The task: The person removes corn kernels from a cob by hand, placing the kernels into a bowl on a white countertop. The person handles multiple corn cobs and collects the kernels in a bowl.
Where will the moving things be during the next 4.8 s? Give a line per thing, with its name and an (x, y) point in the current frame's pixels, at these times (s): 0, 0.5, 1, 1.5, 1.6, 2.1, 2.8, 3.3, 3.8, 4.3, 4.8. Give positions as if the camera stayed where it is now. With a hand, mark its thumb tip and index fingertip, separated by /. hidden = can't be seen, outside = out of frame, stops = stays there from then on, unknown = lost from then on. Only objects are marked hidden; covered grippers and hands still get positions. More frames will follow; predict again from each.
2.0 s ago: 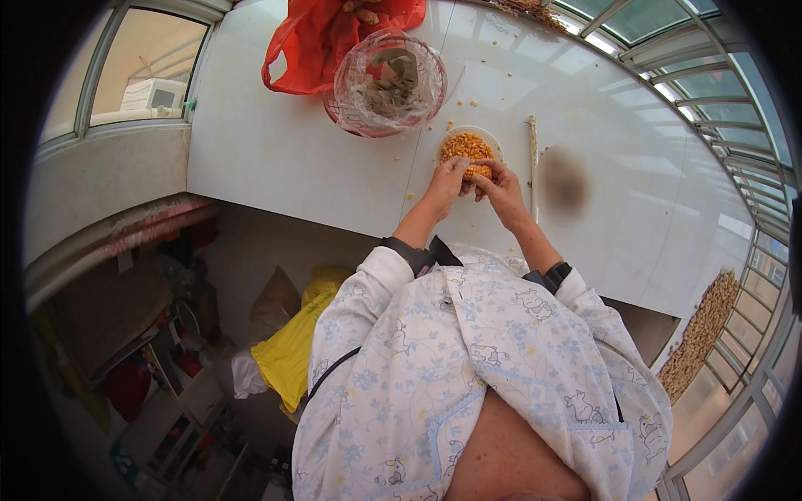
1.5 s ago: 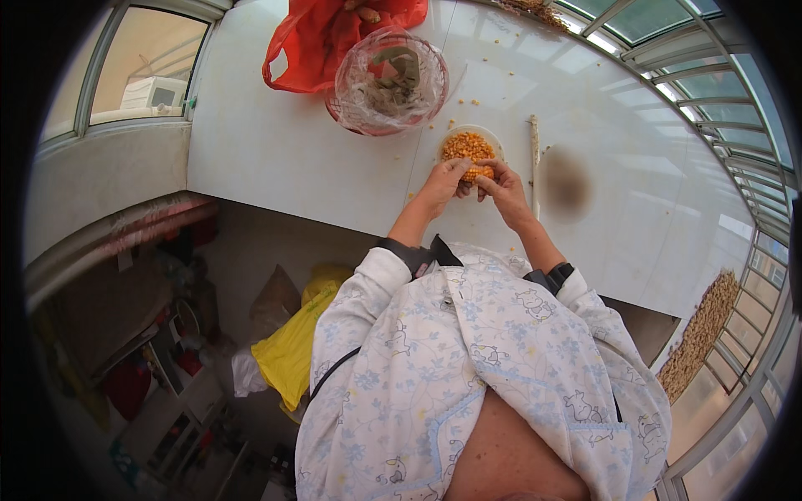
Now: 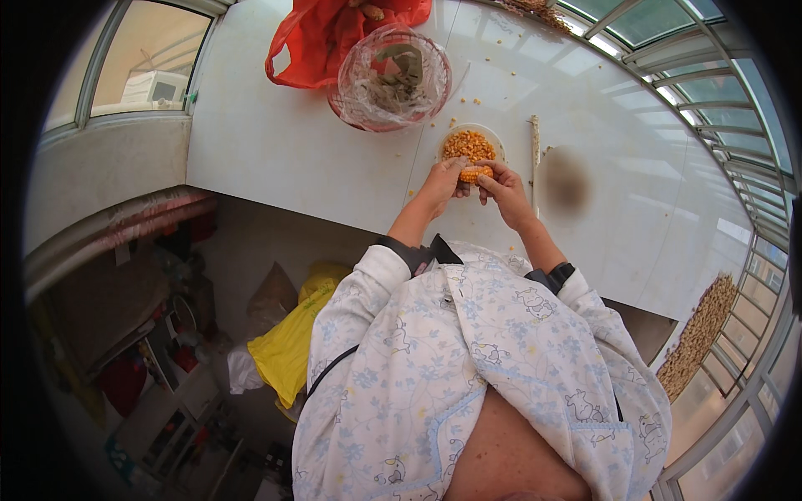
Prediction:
right hand: (482, 175)/(476, 166) (477, 174)/(472, 167) (476, 176)/(472, 167) (474, 177)/(472, 167) (472, 178)/(471, 168) (469, 180)/(470, 166) (469, 181)/(471, 168) (469, 184)/(471, 165) (480, 176)/(479, 166) stops

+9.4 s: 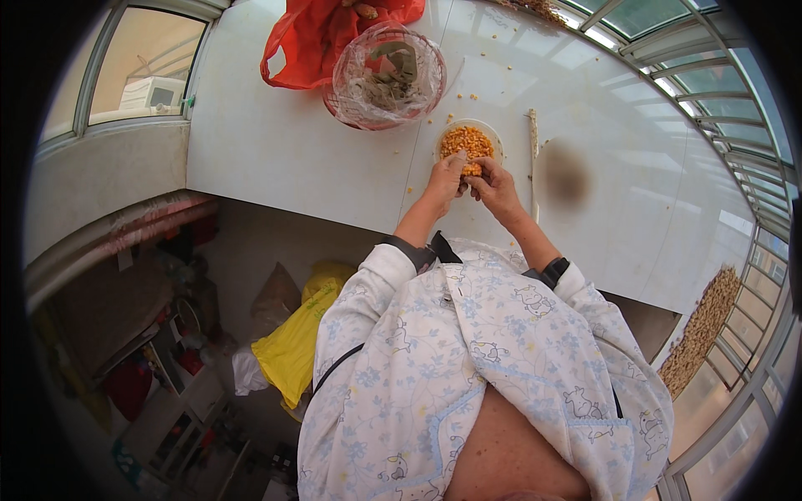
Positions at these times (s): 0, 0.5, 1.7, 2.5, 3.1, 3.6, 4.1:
left hand: (466, 152)/(472, 164) (480, 160)/(473, 164) (468, 156)/(472, 170) (458, 153)/(465, 169) (459, 153)/(467, 162) (477, 158)/(478, 163) (465, 154)/(462, 163)

